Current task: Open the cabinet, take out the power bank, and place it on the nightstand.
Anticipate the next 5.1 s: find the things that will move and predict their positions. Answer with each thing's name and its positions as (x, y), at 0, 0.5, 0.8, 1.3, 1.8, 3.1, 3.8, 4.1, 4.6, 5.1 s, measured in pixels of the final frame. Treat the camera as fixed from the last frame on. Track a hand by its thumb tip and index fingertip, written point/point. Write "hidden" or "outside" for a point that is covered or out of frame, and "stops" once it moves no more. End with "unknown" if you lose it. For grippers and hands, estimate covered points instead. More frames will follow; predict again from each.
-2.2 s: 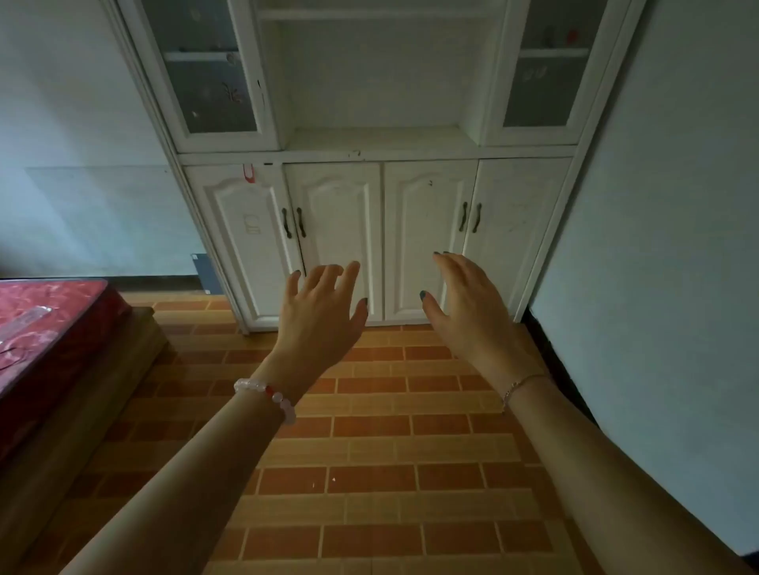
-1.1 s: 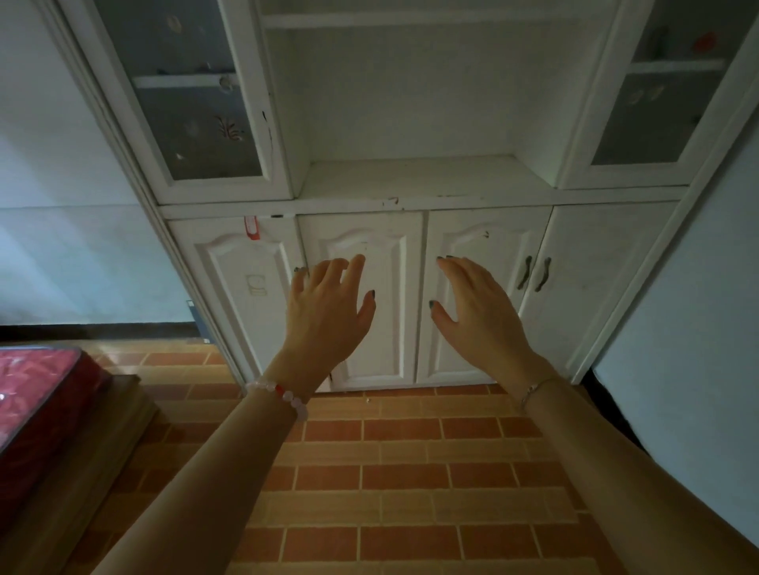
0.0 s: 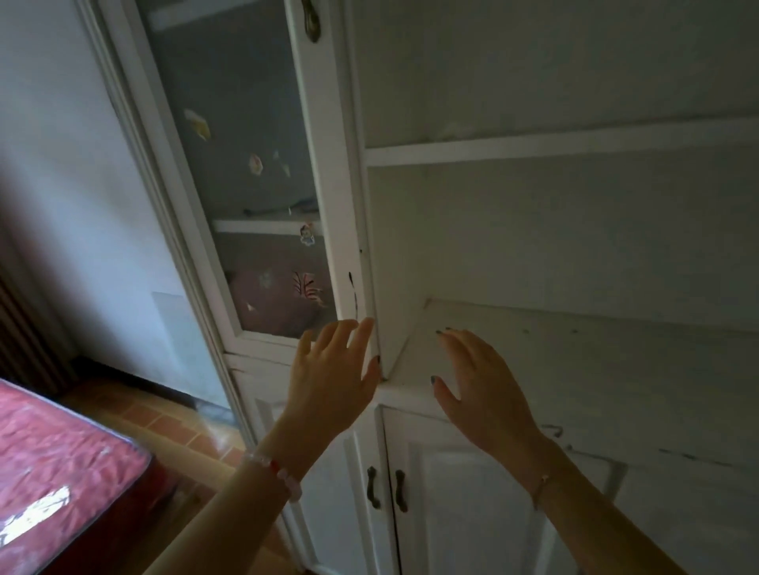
white cabinet door with glass pane and stickers: (237, 119) (237, 119) (237, 119) outside (195, 8) (71, 62) (117, 270) stops
left hand: (374, 362)/(363, 324) (370, 251)/(367, 223) (318, 143)/(316, 102) (292, 37)/outside (256, 15)/outside outside outside (155, 343)/(145, 300) (248, 373)/(240, 347) (257, 343)/(252, 324)
right hand: (433, 374)/(442, 328) (423, 291)/(427, 259) (392, 204)/(397, 166) (363, 192)/(371, 162) (387, 212)/(389, 163) (69, 325)/(83, 262) (126, 322)/(140, 268) (216, 326)/(224, 277) (293, 365)/(300, 328) (295, 343)/(304, 317)

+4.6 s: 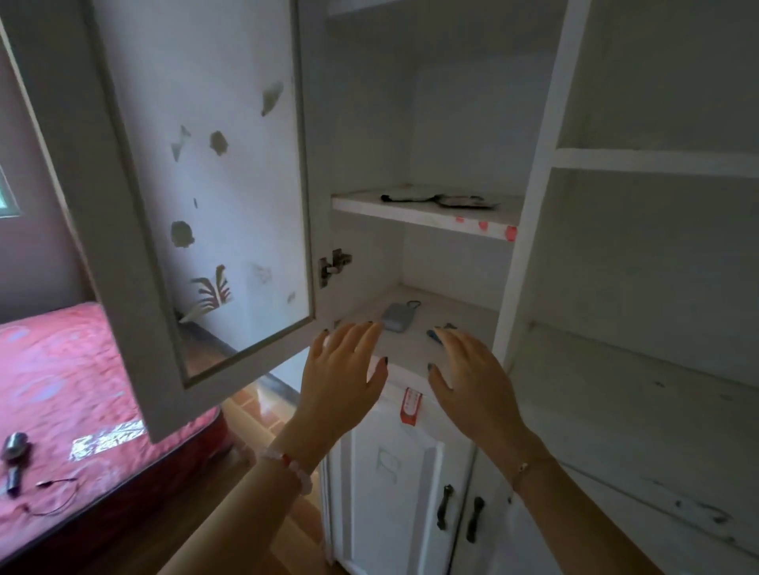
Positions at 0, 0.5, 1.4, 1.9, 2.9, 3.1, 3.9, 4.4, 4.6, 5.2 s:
pale blue-grey power bank with loop cord: (398, 317) (398, 317) (398, 314) (398, 319) (382, 358) (367, 366) (271, 452) outside hidden hidden
left hand: (386, 359)/(376, 331) (376, 329)/(370, 309) (412, 327)/(387, 306) (399, 332)/(384, 326) (381, 376)/(374, 340) (366, 387)/(359, 351) (288, 482)/(247, 437) outside unknown
right hand: (430, 362)/(439, 325) (412, 338)/(424, 313) (427, 337)/(440, 317) (426, 332)/(438, 313) (419, 351)/(402, 349) (407, 356)/(389, 353) (315, 423)/(292, 424) outside outside unknown

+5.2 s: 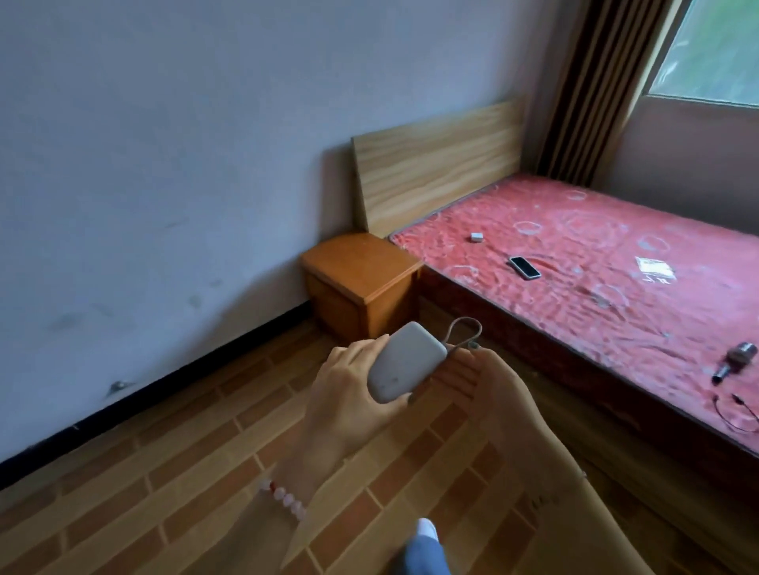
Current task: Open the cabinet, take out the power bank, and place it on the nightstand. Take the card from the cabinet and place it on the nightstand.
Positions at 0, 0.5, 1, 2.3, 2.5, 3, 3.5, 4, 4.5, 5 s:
pale blue-grey power bank with loop cord: (406, 362) (376, 248) (348, 217) (325, 219) (328, 234) (328, 247) (329, 246) (326, 247) (326, 247) hidden
left hand: (410, 394)/(387, 329) (379, 266)/(363, 237) (349, 231)/(339, 213) (326, 224)/(320, 217) (327, 239)/(322, 231) (327, 253)/(322, 245) (327, 251)/(322, 243) (313, 220)/(310, 209) (308, 177)/(310, 167) (330, 153)/(339, 147)
right hand: (461, 354)/(439, 353) (411, 241)/(394, 243) (373, 215)/(363, 214) (338, 217)/(332, 218) (340, 228)/(334, 228) (340, 241)/(335, 243) (340, 236)/(343, 239) (338, 214)/(343, 207) (327, 174)/(336, 168) (344, 158)/(361, 152)

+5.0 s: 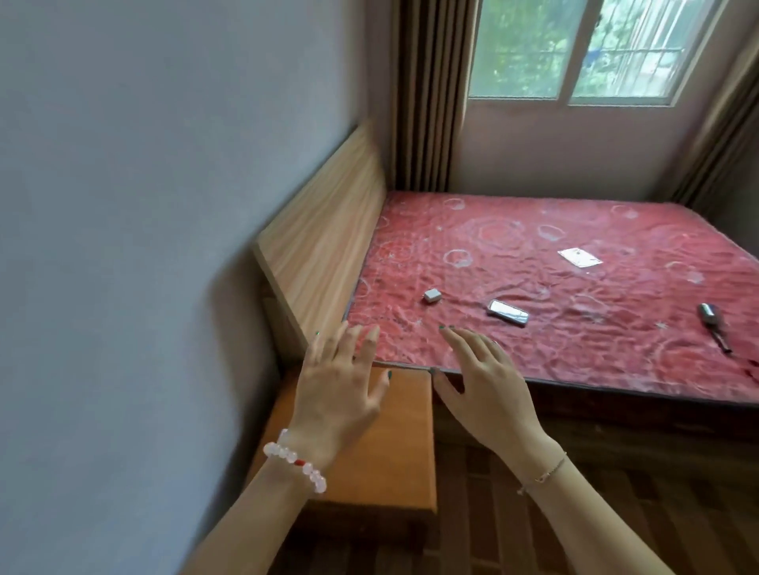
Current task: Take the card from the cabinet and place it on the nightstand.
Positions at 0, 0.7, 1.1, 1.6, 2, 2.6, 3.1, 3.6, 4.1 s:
left hand: (386, 369)/(375, 332) outside unknown
right hand: (434, 368)/(444, 329) outside unknown

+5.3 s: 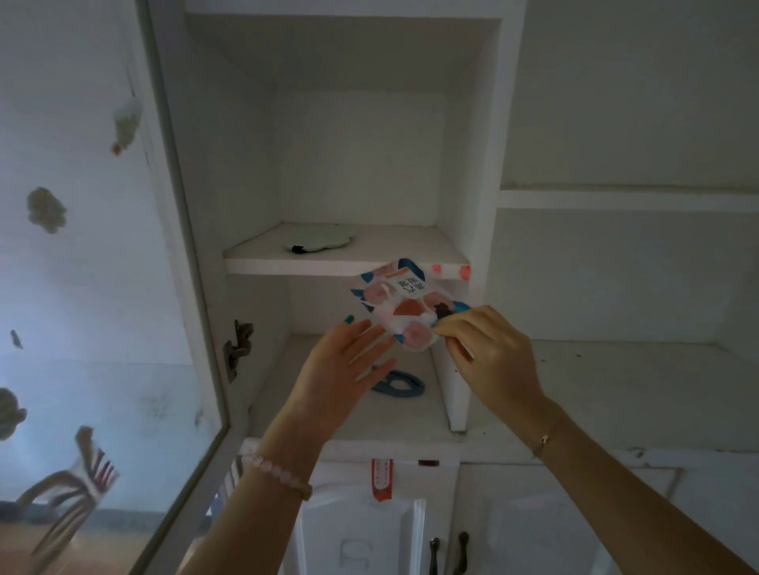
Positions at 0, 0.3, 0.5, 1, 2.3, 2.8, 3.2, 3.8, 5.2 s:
pink and blue patterned card packet: (407, 303) (405, 370) (402, 399) (389, 487) hidden hidden hidden hidden hidden
left hand: (354, 323)/(375, 322) (374, 363)/(386, 356) (370, 398)/(380, 386) (348, 497)/(355, 479) unknown
right hand: (448, 326)/(440, 326) (442, 401)/(438, 392) (449, 430)/(444, 416) (448, 500)/(434, 471) unknown

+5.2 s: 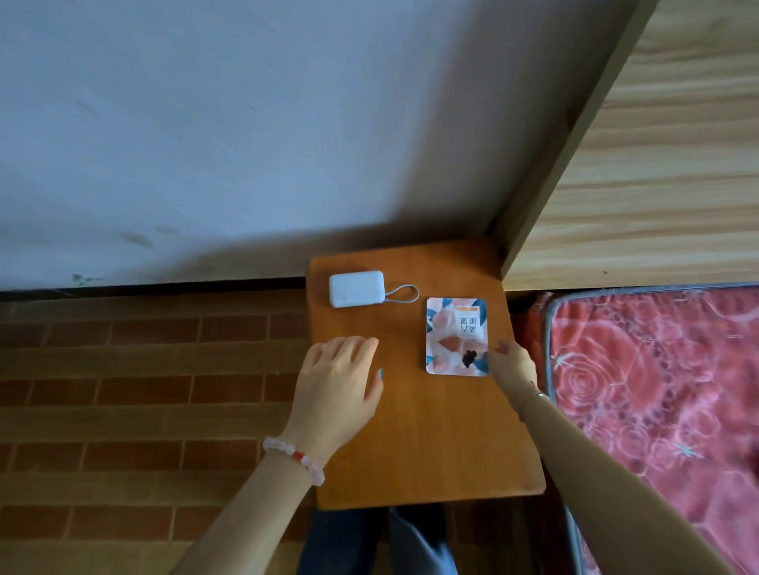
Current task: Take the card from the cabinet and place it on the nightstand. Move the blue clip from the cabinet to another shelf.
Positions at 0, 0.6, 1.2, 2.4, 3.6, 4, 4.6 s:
left hand: (377, 379)/(370, 346) (387, 331)/(381, 278) (307, 436)/(331, 291) unknown
right hand: (488, 355)/(493, 339) (579, 323)/(607, 265) unknown

